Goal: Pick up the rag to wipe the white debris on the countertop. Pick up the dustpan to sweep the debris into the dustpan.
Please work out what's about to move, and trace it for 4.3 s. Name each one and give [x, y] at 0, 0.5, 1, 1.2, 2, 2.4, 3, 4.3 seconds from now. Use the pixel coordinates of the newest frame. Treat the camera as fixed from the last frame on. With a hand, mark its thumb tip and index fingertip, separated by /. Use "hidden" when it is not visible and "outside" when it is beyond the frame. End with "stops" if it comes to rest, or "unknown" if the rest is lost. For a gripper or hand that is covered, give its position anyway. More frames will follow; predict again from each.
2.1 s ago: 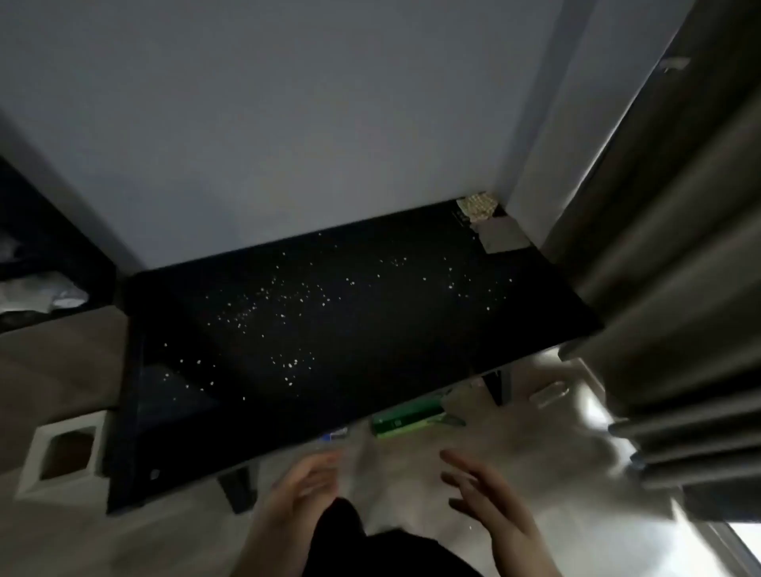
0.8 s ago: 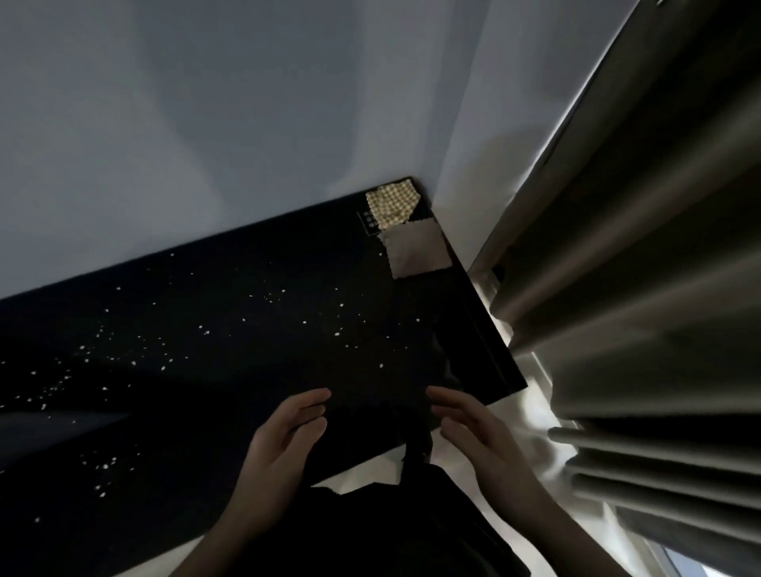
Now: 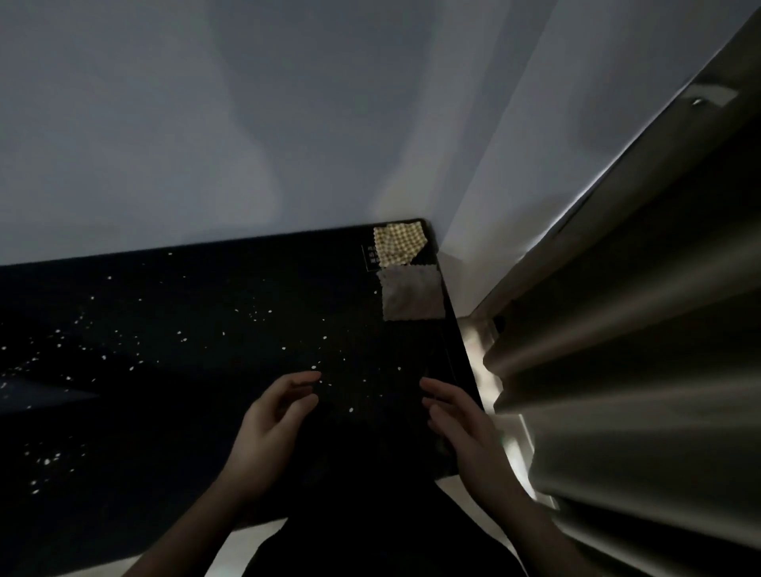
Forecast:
gray cleaning rag: [411, 293] [411, 293] [410, 287] [410, 302] [238, 484] [139, 547] outside outside
left hand: [308, 397]/[322, 376] [337, 344]/[340, 335] [343, 339]/[345, 333] [337, 360]/[340, 352] outside outside outside outside
right hand: [432, 412]/[423, 386] [442, 310]/[435, 295] [394, 314]/[403, 279] [421, 322]/[406, 305] [248, 493]/[235, 473] [144, 562]/[141, 542] outside outside

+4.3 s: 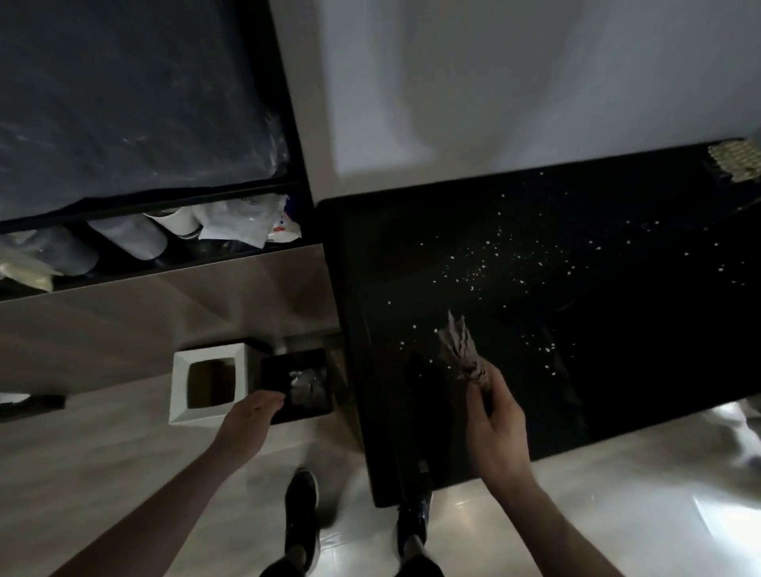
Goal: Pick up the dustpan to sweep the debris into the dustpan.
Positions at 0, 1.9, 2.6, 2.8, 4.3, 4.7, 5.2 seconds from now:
gray cleaning rag: [464, 352] hidden [572, 344] [559, 358] [463, 368] [491, 364] [322, 411]
black square dustpan bin: [296, 384] [262, 464] [283, 453] [289, 450] [309, 419] [308, 420] [302, 419]
left hand: [279, 399]/[288, 400] [200, 485]/[198, 491] unknown

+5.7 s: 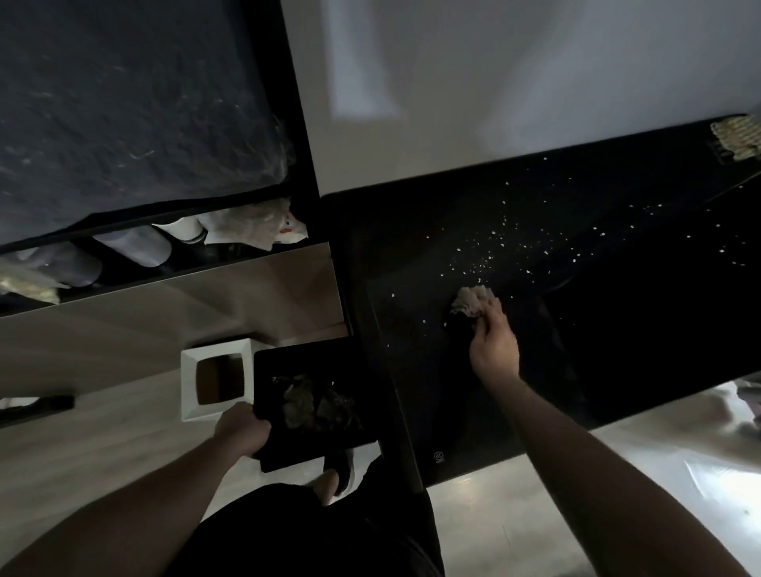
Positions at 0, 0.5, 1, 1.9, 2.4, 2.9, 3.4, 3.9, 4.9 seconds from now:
gray cleaning rag: [473, 302] [355, 381] [437, 274] [409, 281] [455, 269] [327, 328] [416, 264] [363, 270] [314, 305]
black square dustpan bin: [313, 403] [315, 400] [314, 387] [313, 369] [314, 363] [314, 361] [314, 357] stops
left hand: [260, 427]/[261, 434] [270, 418]/[271, 426] [264, 408]/[265, 416] [264, 387]/[263, 392] [268, 384]/[270, 391] [266, 379]/[269, 387] [268, 376]/[272, 383] stops
right hand: [483, 319]/[480, 297] [362, 400]/[342, 370] [449, 291]/[448, 272] [430, 304]/[418, 270] [446, 288]/[443, 265] [355, 339]/[336, 318] [402, 286]/[399, 263] [386, 288]/[372, 268] [337, 311]/[323, 292]

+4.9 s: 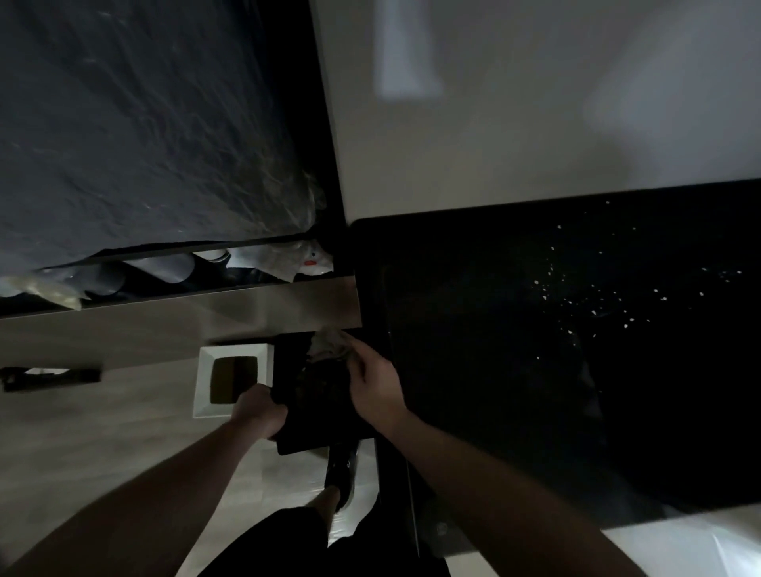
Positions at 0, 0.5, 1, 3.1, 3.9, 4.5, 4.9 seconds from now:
gray cleaning rag: [331, 346] [562, 331] [346, 365] [495, 494] [631, 516] [658, 346] [599, 319]
black square dustpan bin: [323, 390] [327, 394] [325, 398] hidden outside outside [599, 570]
right hand: [353, 357]/[342, 333] [556, 354]/[559, 327] [365, 393]/[343, 360] [523, 521]/[508, 484] [663, 549]/[648, 508] [677, 368]/[660, 340] [604, 349]/[592, 319]

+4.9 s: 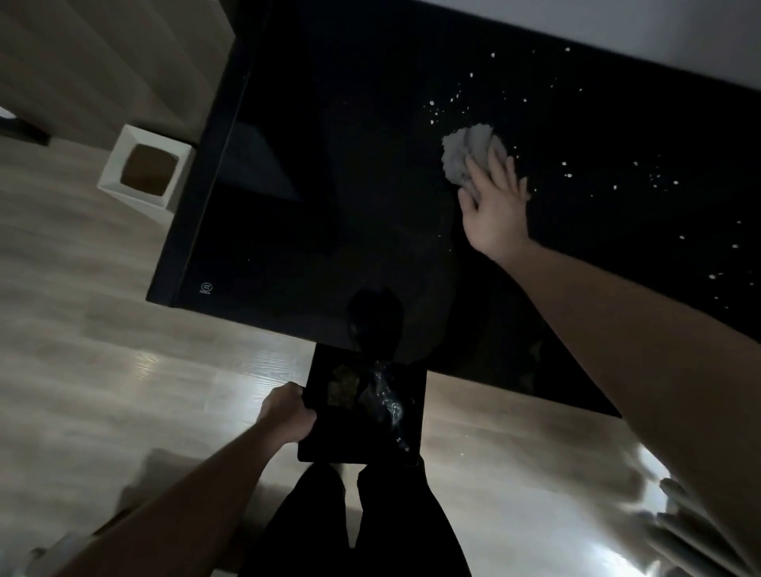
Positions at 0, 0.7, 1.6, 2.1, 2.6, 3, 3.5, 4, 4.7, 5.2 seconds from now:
gray cleaning rag: [473, 156] [428, 271] [339, 356] [485, 140] [474, 47] [401, 169] [344, 380] [418, 270] [578, 129] [585, 53]
black square dustpan bin: [364, 404] [363, 412] [344, 413] [356, 404] [351, 403] [355, 408] [344, 413] [350, 409] [371, 396] [377, 403]
left hand: [303, 412]/[305, 412] [300, 423]/[303, 426] [288, 422]/[286, 425] [282, 423]/[284, 425] [293, 437]/[291, 440] [297, 432]/[297, 438] [284, 428]/[283, 431] [289, 427]/[291, 429] [316, 428]/[318, 433] unknown
right hand: [464, 191]/[470, 159] [463, 300]/[444, 273] [376, 379]/[351, 352] [503, 180]/[497, 145] [477, 77]/[476, 42] [429, 199]/[405, 167] [377, 394]/[348, 371] [437, 305]/[422, 275] [585, 167]/[581, 132] [582, 78]/[582, 41]

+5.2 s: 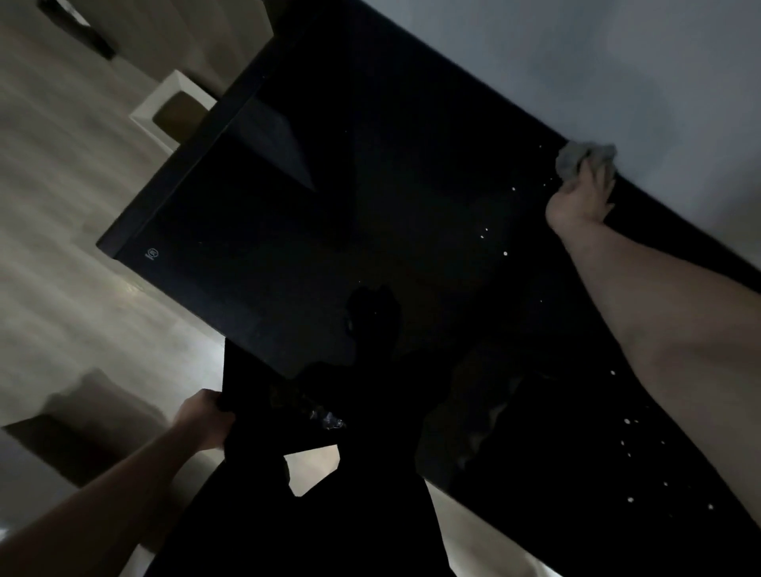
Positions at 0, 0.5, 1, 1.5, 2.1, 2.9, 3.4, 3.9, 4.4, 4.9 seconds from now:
gray cleaning rag: [586, 165] [465, 240] [323, 362] [445, 242] [298, 418] [359, 428] [681, 298] [499, 338] [486, 350] [618, 212]
black square dustpan bin: [283, 414] [292, 419] [292, 428] [297, 421] [294, 439] [326, 459] [364, 465] [379, 477] [386, 479] [381, 475]
right hand: [575, 187]/[589, 153] [483, 273]/[468, 242] [352, 390]/[334, 360] [444, 276]/[442, 242] [329, 449]/[308, 417] [390, 462]/[369, 432] [667, 326]/[675, 294] [510, 374]/[500, 338] [511, 388]/[499, 357] [608, 243]/[609, 210]

